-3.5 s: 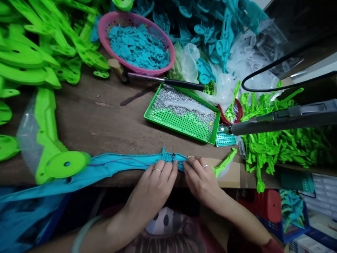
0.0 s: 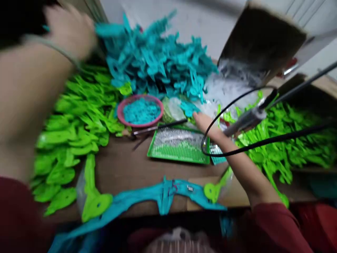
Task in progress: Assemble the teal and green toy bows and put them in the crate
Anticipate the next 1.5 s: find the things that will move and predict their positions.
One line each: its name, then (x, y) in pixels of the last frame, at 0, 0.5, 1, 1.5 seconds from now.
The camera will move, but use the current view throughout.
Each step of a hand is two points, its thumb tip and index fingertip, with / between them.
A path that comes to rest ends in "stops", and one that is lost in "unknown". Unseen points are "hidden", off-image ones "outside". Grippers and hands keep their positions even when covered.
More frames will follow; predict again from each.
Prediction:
teal bow half shell: hidden hidden (167, 156) (25, 222)
right hand: (198, 122)/(193, 121) (198, 122)/(195, 121) (173, 109)/(169, 113) outside

